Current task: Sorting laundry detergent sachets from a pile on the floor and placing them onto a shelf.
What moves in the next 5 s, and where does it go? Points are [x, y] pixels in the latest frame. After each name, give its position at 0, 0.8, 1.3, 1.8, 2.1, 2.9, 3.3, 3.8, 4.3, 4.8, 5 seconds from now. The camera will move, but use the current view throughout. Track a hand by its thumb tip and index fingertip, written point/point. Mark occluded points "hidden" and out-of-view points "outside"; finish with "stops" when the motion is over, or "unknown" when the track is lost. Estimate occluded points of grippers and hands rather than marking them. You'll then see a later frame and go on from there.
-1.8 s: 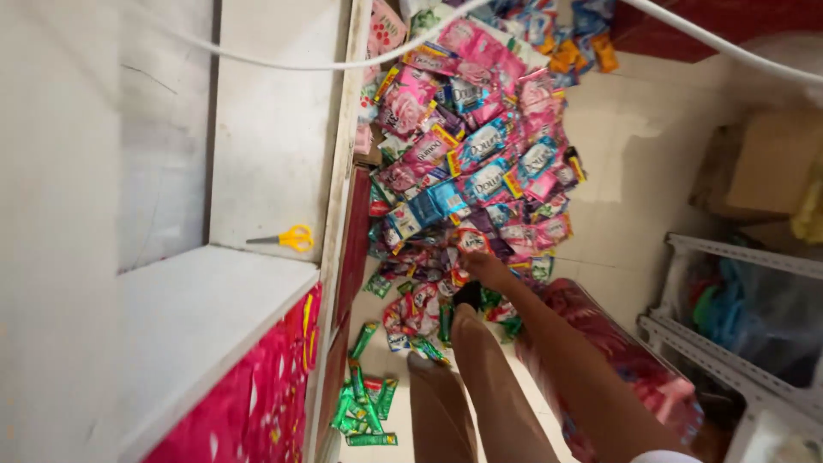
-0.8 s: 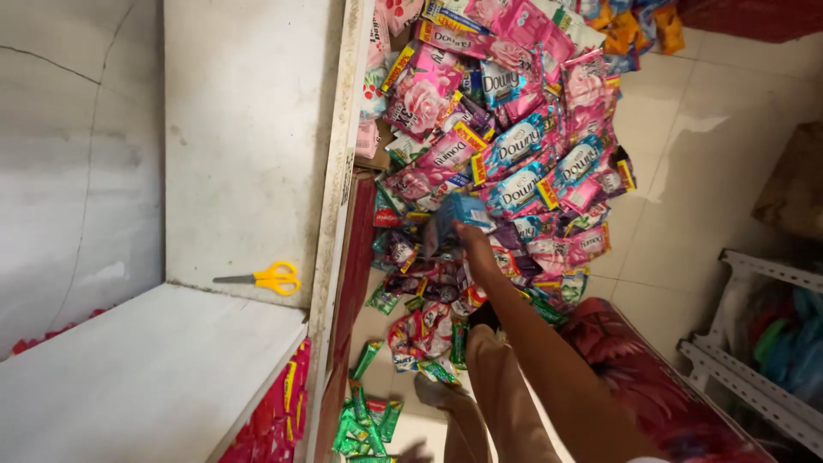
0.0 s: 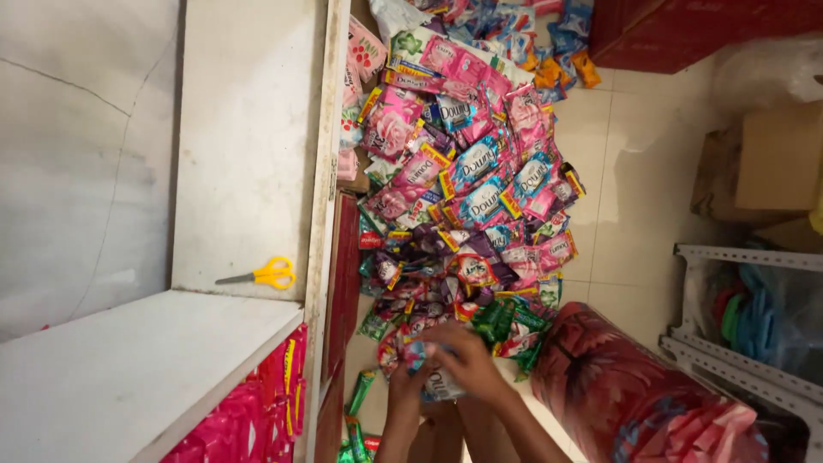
blue Downy sachet bundle: [433, 370] [423, 236] [413, 212] [408, 212] [404, 214] [413, 214] [413, 212] [415, 210] [407, 192] [405, 203] [418, 205]
blue Downy sachet: [478, 203] [478, 203] [488, 196] [477, 268] [488, 233] [467, 223] [466, 231] [498, 301] [468, 313] [480, 285] [488, 251]
left hand: [426, 362]/[431, 356] [417, 247]/[417, 232] [405, 224]/[408, 212] [403, 228]/[406, 215] [400, 228]/[402, 214] [397, 222]/[409, 209] [396, 221]/[407, 208] [399, 221]/[410, 205] [412, 222]/[422, 206] [396, 216]/[407, 201] [384, 222]/[406, 199]
right hand: [430, 352]/[422, 340] [474, 189]/[495, 177] [499, 158]/[506, 162] [502, 192]/[509, 165] [493, 175]/[497, 157] [465, 199]/[475, 170] [465, 209]/[471, 192] [504, 182]/[501, 179] [444, 208]/[453, 210] [493, 170]/[487, 168] [515, 159]/[509, 157]

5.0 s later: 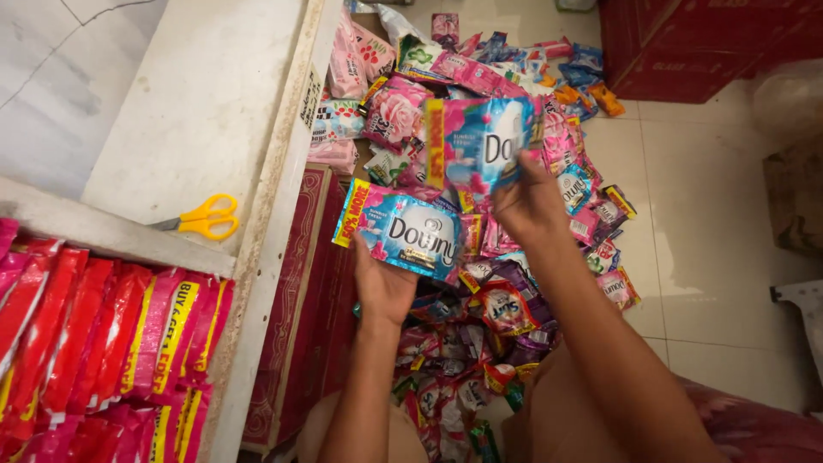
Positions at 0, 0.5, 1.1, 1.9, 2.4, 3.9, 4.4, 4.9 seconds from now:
blue Downy sachet bundle: [404, 231] [434, 258] [452, 216] [447, 231] [407, 253] [442, 269] [401, 247] [376, 246]
blue Downy sachet: [484, 144] [421, 192] [463, 212] hidden hidden hidden hidden hidden
blue Downy sachet: [501, 164] [501, 164] [501, 164] [501, 164] [501, 164] [460, 275] [421, 248] hidden
left hand: [351, 233]/[383, 211] [411, 245]/[422, 229] [456, 248]/[456, 221] [452, 228]/[445, 212] [393, 244]/[393, 239] [438, 250]/[432, 236] [382, 235]/[389, 226] [356, 237]/[366, 226]
right hand: [521, 155]/[513, 153] [476, 192]/[447, 178] [505, 216]/[492, 213] [454, 210]/[460, 201] [452, 189]/[449, 183] [455, 197]/[429, 192] [419, 258]/[417, 243] [516, 231]/[525, 222]

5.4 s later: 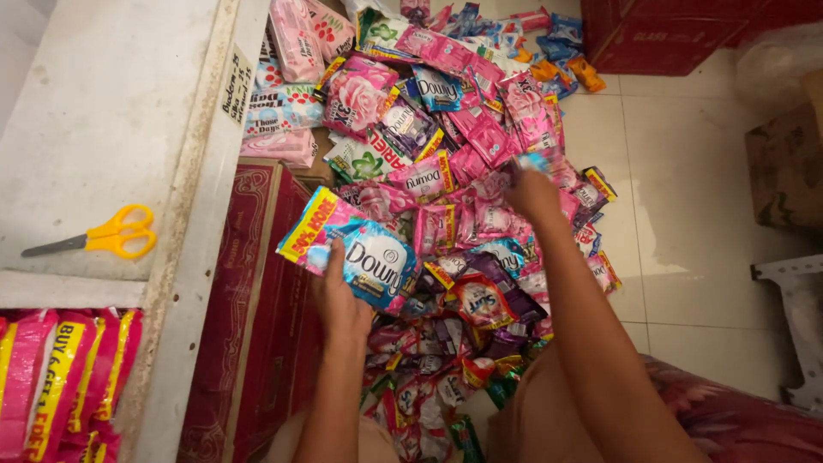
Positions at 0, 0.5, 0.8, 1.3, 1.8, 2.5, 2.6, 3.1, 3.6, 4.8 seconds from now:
blue Downy sachet bundle: [355, 253] [375, 230] [405, 278] [390, 251] [339, 234] [356, 241] [381, 245] [388, 237] [381, 228] [388, 236]
blue Downy sachet: [532, 167] [386, 301] [416, 323] [399, 288] hidden hidden hidden hidden hidden hidden
blue Downy sachet: [503, 256] [503, 256] [503, 256] [503, 256] [503, 256] [479, 153] [459, 154] [402, 240] [392, 238] hidden
left hand: [336, 245]/[337, 233] [379, 243]/[376, 230] [376, 251]/[401, 237] [375, 234]/[383, 230] [321, 223]/[327, 213] [342, 227]/[356, 222] [367, 228]/[380, 226] [366, 226]/[383, 214] [369, 223]/[378, 210] [398, 247]/[345, 214]
right hand: [507, 196]/[514, 188] [405, 235]/[398, 226] [390, 218]/[382, 208] [501, 146]/[491, 142] [523, 253]/[506, 225] [509, 153]/[507, 135] [501, 162]/[493, 127] [432, 239]/[427, 226] [403, 230]/[419, 195] [399, 253]/[412, 198]

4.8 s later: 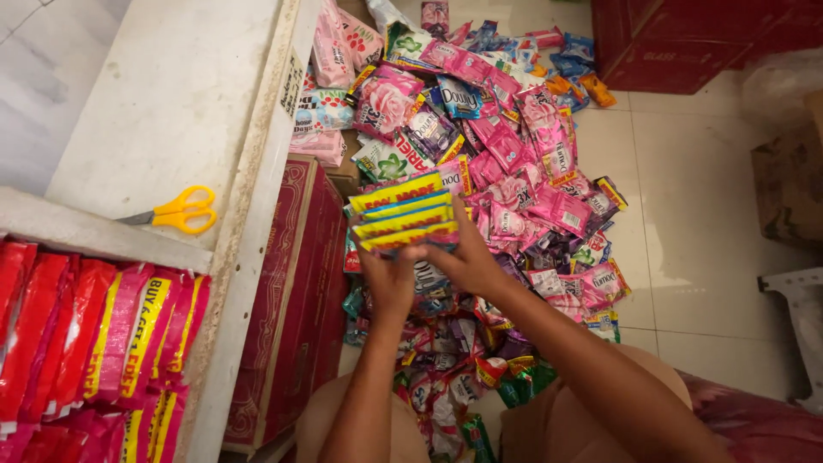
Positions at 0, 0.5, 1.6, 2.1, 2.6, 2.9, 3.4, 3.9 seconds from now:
blue Downy sachet bundle: [409, 231] [417, 232] [425, 234] [420, 229] [413, 228] [419, 227] [428, 222] [426, 228]
left hand: [419, 242]/[369, 210] [426, 247]/[379, 231] [375, 282]/[372, 231] [385, 243]/[389, 223] [381, 237]/[379, 216] [385, 238]/[392, 215] [455, 276]/[391, 217] [432, 242]/[407, 218]
right hand: [419, 248]/[433, 197] [430, 254]/[464, 202] [458, 245]/[471, 232] [456, 236]/[468, 221] [450, 238]/[457, 219] [449, 232]/[460, 216] [454, 218]/[470, 209] [450, 223]/[467, 213]

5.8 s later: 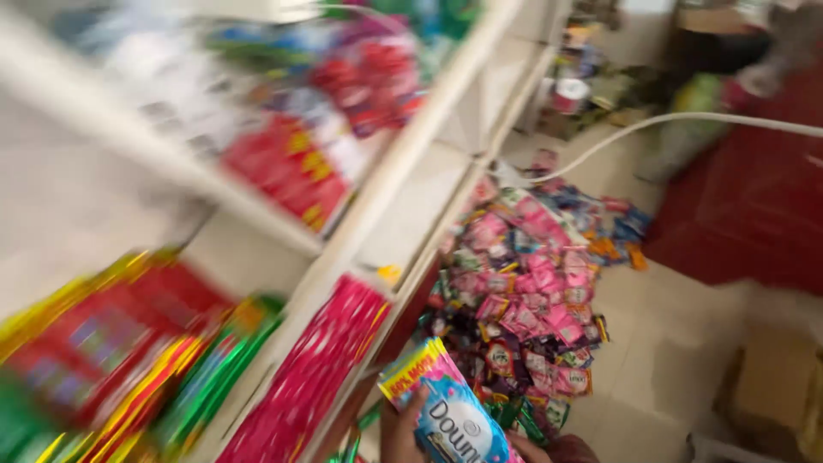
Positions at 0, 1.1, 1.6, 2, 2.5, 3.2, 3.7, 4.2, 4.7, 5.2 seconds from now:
blue Downy sachet bundle: [444, 412] [198, 255] [178, 263] [159, 263] [184, 259] [180, 268] [180, 268] [180, 268] [180, 268] hidden
left hand: [423, 392]/[414, 373] [174, 225]/[155, 225] [144, 229]/[135, 227] [128, 231]/[132, 228] [160, 253]/[137, 238] [244, 355]/[217, 323] [221, 342]/[209, 315] [175, 337]/[169, 310] [209, 407]/[212, 396] [417, 425]/[415, 422]

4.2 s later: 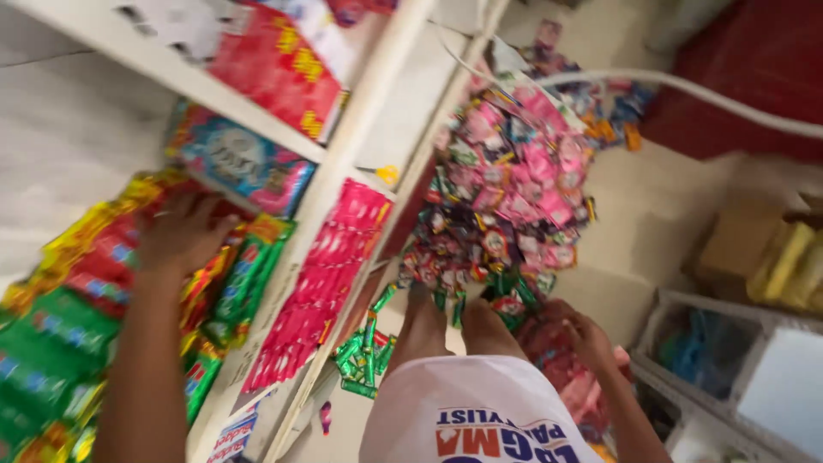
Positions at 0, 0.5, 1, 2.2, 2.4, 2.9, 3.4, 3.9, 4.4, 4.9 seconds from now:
blue Downy sachet: hidden hidden hidden [466, 197] [486, 178] [482, 182] [477, 169] [465, 173] stops
blue Downy sachet: hidden hidden [531, 135] [531, 135] [531, 135] [531, 135] [544, 126] [516, 179] [493, 191] [502, 173]
left hand: [231, 220]/[214, 196] [284, 276]/[284, 268] [445, 282]/[443, 280] [464, 195]/[464, 192] [474, 174]/[478, 161] [479, 176]/[482, 170] [477, 178]/[479, 168] [468, 175]/[472, 169] [465, 170]/[471, 165] [455, 166]/[463, 162]
right hand: [563, 323]/[563, 315] [552, 339]/[549, 334] [505, 320]/[505, 325] [506, 201]/[506, 195] [513, 189]/[514, 181] [511, 178]/[507, 175] [555, 134]/[550, 132] [515, 187]/[512, 183] [488, 199]/[496, 177] [507, 176]/[508, 172]

